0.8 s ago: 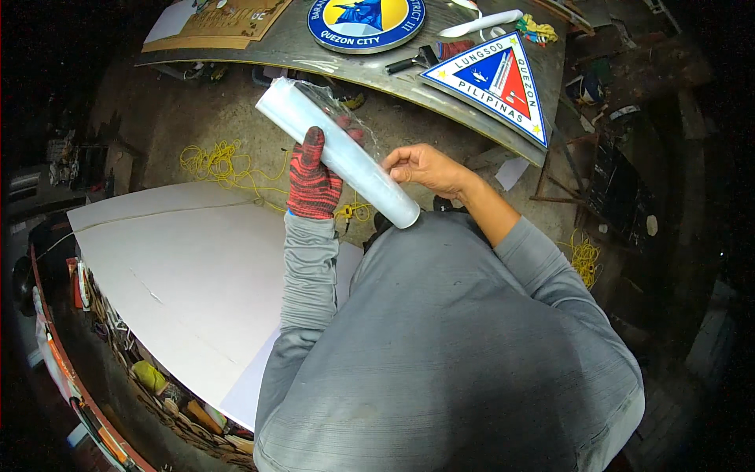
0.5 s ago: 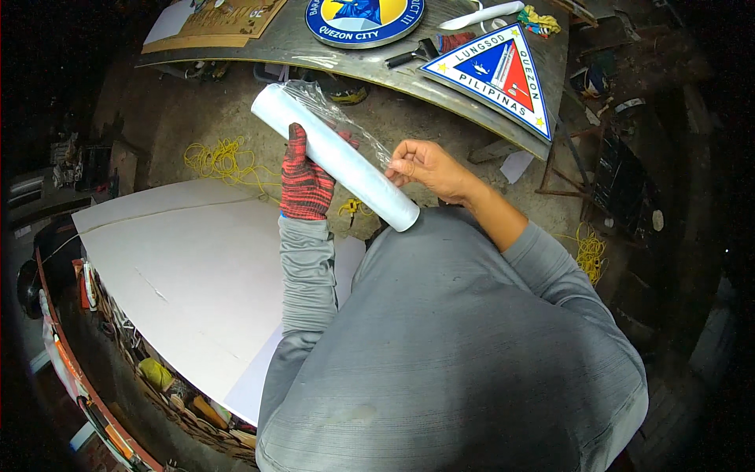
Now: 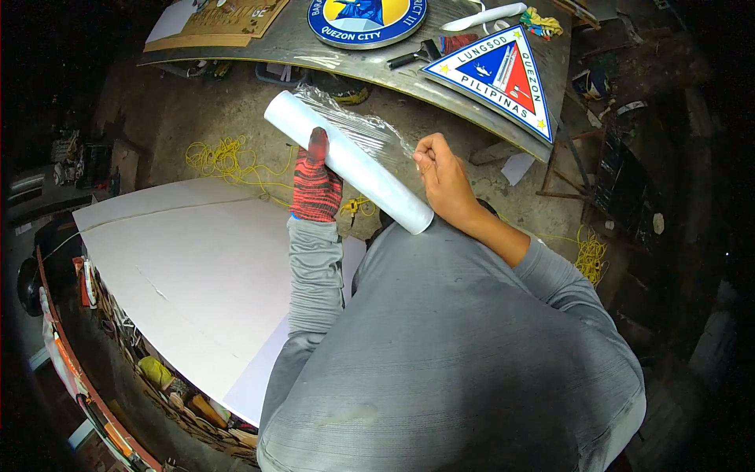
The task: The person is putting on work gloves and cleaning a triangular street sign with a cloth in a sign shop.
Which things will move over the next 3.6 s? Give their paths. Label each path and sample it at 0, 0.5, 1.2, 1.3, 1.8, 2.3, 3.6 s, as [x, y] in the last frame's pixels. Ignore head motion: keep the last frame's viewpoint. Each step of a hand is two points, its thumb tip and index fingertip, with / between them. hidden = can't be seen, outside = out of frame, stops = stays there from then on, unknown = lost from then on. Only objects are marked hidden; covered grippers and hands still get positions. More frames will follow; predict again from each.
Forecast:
roll of clear plastic wrap: [349, 163] [359, 153] [458, 132] [480, 129] [492, 108] [490, 82] [486, 68]
left hand: [313, 135]/[320, 128] [337, 144]/[352, 126] [460, 108]/[454, 106] [480, 104]/[476, 104] [498, 83]/[490, 87] [494, 64]/[494, 71] [498, 43]/[480, 41]
right hand: [419, 157]/[421, 156] [410, 154]/[408, 158] [505, 131]/[497, 125] [515, 124]/[507, 116] [538, 84]/[532, 87] [550, 46]/[546, 49] [519, 26]/[519, 28]

